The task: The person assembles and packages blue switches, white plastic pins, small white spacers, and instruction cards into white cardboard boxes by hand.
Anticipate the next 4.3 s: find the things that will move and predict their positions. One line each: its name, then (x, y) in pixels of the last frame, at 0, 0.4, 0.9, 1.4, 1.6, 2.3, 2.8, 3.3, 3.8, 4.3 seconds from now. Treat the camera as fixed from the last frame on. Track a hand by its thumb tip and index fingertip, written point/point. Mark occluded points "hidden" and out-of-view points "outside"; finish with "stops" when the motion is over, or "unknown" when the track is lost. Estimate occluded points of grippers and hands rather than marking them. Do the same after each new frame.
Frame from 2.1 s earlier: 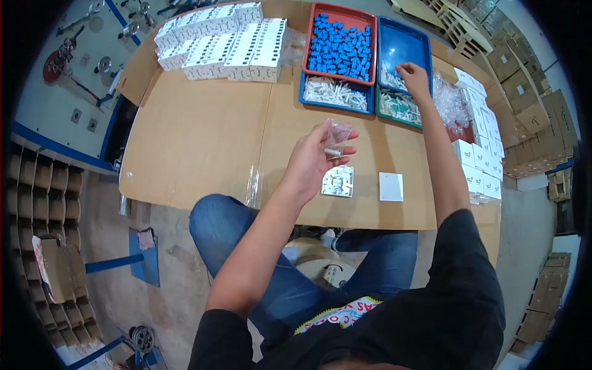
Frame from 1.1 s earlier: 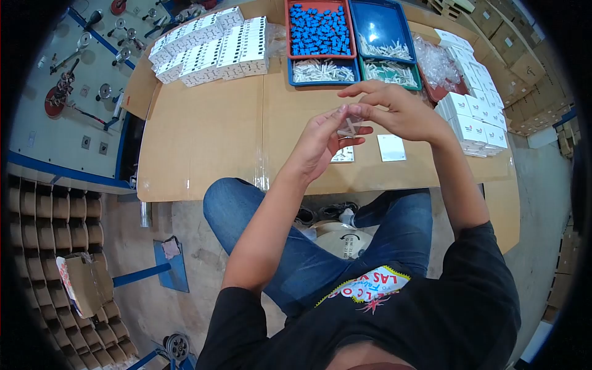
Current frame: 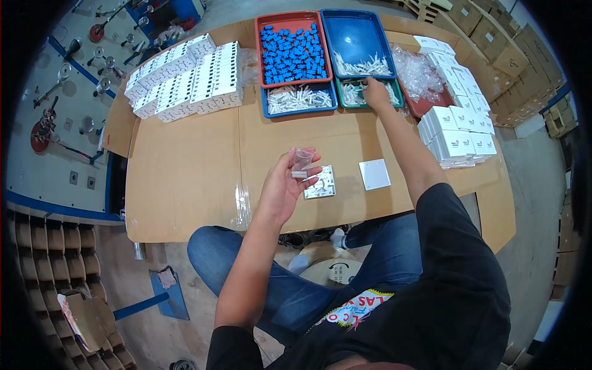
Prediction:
small clear plastic bag: (301, 164) (320, 167) (352, 191) (338, 204) (344, 202) (347, 222) (342, 224) (343, 224) (343, 225) (331, 208)
small white plastic pin: hidden (368, 110) (358, 179) hidden hidden hidden hidden hidden hidden hidden
left hand: (291, 149)/(312, 150) (308, 152)/(330, 151) (343, 176)/(361, 179) (331, 183)/(350, 190) (337, 191)/(348, 193) (338, 221)/(340, 216) (335, 218)/(334, 216) (340, 217)/(341, 214) (335, 215)/(338, 213) (325, 205)/(330, 201)
right hand: (366, 89)/(366, 83) (376, 109)/(378, 102) (365, 178)/(364, 171) (351, 208)/(351, 203) (356, 205)/(354, 199) (356, 222)/(355, 213) (352, 220)/(351, 217) (349, 218)/(348, 216) (352, 220)/(348, 218) (340, 213)/(338, 205)

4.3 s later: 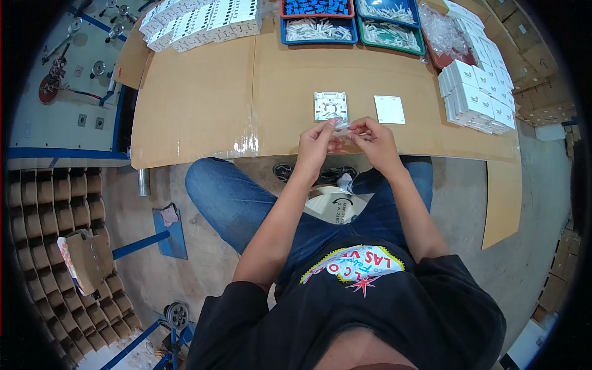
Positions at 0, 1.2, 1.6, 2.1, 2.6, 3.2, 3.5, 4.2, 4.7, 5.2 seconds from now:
small clear plastic bag: (341, 129) (344, 133) (349, 132) (346, 132) (343, 139) (331, 108) (332, 112) (336, 111) (343, 110) (343, 110)
left hand: (335, 124)/(341, 122) (339, 128)/(340, 122) (341, 131)/(342, 131) (341, 132)/(342, 122) (338, 139)/(340, 132) (325, 112)/(323, 108) (333, 122)/(328, 113) (341, 125)/(332, 111) (342, 125)/(324, 90) (339, 118)/(321, 89)
right hand: (350, 137)/(349, 128) (353, 143)/(350, 124) (354, 141)/(352, 126) (358, 136)/(353, 126) (350, 143)/(349, 136) (343, 112)/(342, 108) (344, 116)/(343, 115) (346, 117)/(348, 116) (351, 91)/(351, 88) outside

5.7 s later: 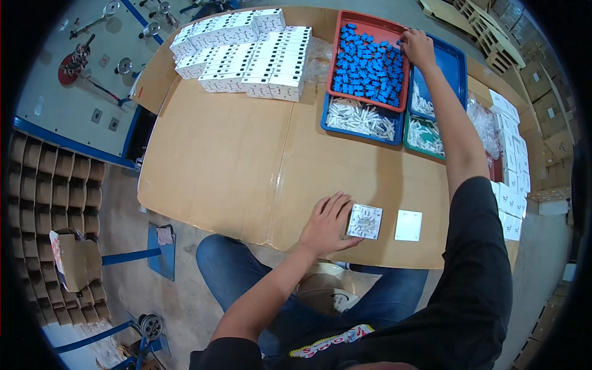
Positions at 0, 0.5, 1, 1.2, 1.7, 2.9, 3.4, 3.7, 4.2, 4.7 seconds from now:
small clear plastic bag: (365, 222) (365, 222) (365, 222) (365, 222) (365, 222) (365, 222) (365, 222) (365, 222) (365, 222) (353, 228)
white square box base: (364, 222) (364, 222) (364, 222) (364, 222) (364, 222) (364, 222) (364, 222) (364, 222) (364, 225) (353, 235)
white square box lid: (408, 226) (408, 226) (408, 226) (408, 226) (408, 226) (408, 226) (408, 226) (408, 226) (408, 224) (411, 241)
small blue switch: (401, 42) (432, 122) (396, 196) (383, 203) (365, 206) (356, 211) (356, 209) (356, 209) (356, 209) (353, 218)
left hand: (360, 238)/(351, 202) (361, 240)/(353, 204) (359, 240)/(353, 206) (360, 241)/(352, 204) (358, 239)/(350, 204) (358, 239)/(350, 203) (355, 237)/(350, 203) (354, 237)/(350, 203) (360, 242)/(352, 207) (344, 237)/(353, 219)
right hand: (404, 44)/(402, 39) (439, 139)/(442, 135) (398, 199)/(399, 188) (387, 208)/(386, 198) (363, 213)/(366, 199) (358, 218)/(356, 207) (354, 226)/(357, 206) (349, 229)/(357, 209) (410, 236)/(425, 235) (420, 240)/(428, 233)

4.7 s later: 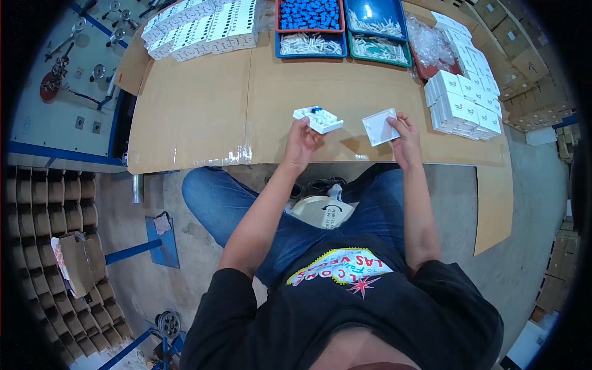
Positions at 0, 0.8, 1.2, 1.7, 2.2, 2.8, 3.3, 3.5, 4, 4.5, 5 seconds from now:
small clear plastic bag: (319, 120) (318, 139) (326, 142) (338, 148) hidden hidden hidden hidden hidden hidden hidden
white square box base: (318, 120) (319, 138) (326, 142) (336, 148) (330, 145) stops
white square box lid: (381, 127) (372, 135) (380, 132) (354, 143) (340, 148) stops
small blue switch: (316, 110) (330, 126) (337, 131) (344, 139) hidden hidden hidden hidden hidden hidden hidden
left hand: (308, 119)/(316, 110) (298, 128)/(325, 117) (307, 129)/(334, 125) (321, 130)/(343, 130) (323, 132)/(340, 137) (323, 133)/(340, 137) (323, 134)/(341, 140) (323, 135)/(342, 139) (323, 134)/(340, 139) (322, 134)/(340, 141) (338, 146)/(344, 144)
right hand: (388, 120)/(394, 115) (382, 128)/(363, 113) (395, 121)/(374, 105) (348, 152)/(355, 126) (330, 165)/(335, 136) (331, 165)/(333, 136) (332, 165)/(333, 138) (335, 162)/(339, 134) (333, 162)/(333, 135) (333, 164)/(334, 136) (337, 159)/(338, 133)

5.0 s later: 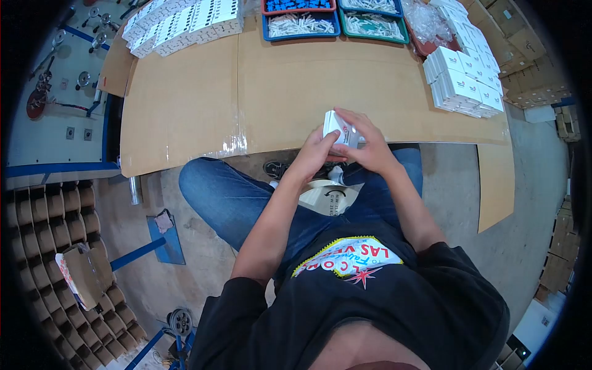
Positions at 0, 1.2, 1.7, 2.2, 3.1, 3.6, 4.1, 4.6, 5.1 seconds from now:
white square box base: (329, 128) (347, 114) (346, 136) (358, 137) outside outside stops
white square box lid: (342, 132) (347, 119) (341, 142) (360, 136) outside outside outside hidden hidden
left hand: (338, 130)/(344, 126) (342, 132)/(336, 115) (343, 144)/(343, 129) (358, 147)/(350, 136) (271, 86)/(252, 76) (273, 88)/(256, 80) (270, 89)/(256, 80) (270, 94)/(257, 83) (271, 94)/(258, 80)
right hand: (339, 144)/(338, 116) (360, 117)/(357, 106) (352, 150)/(350, 133) (349, 162)/(354, 122) outside outside (313, 43)/(332, 46) (376, 224)/(377, 233) (384, 209)/(384, 219)

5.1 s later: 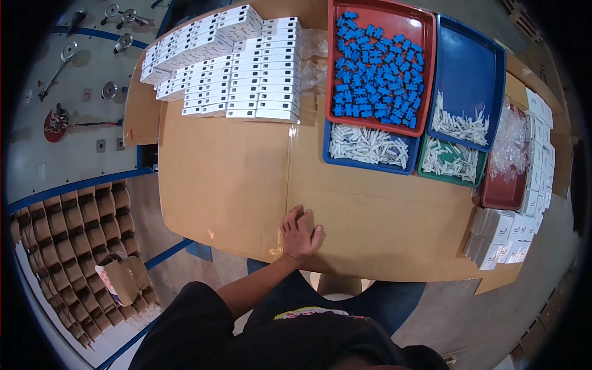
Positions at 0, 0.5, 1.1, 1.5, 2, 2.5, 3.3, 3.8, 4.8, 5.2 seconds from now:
white square box with logo: hidden hidden hidden (508, 228) (508, 228) (514, 220) (404, 281) (370, 279) (370, 275) (368, 274)
left hand: (318, 227)/(308, 211) (319, 229)/(308, 214) (318, 232)/(306, 221) (317, 237)/(307, 225) (322, 238)/(311, 228) (319, 258)/(312, 249) (376, 330)/(397, 303) (364, 324)/(377, 301) (363, 309)/(374, 300) (360, 306)/(372, 297)
right hand: (384, 303)/(380, 310) (400, 293)/(396, 299) (390, 303)/(385, 305) (399, 302)/(394, 302) (506, 274)/(508, 268) (509, 240)/(516, 240) (383, 336)/(413, 334) (354, 334)/(372, 332) (360, 335)/(373, 311) (363, 336)/(371, 307)

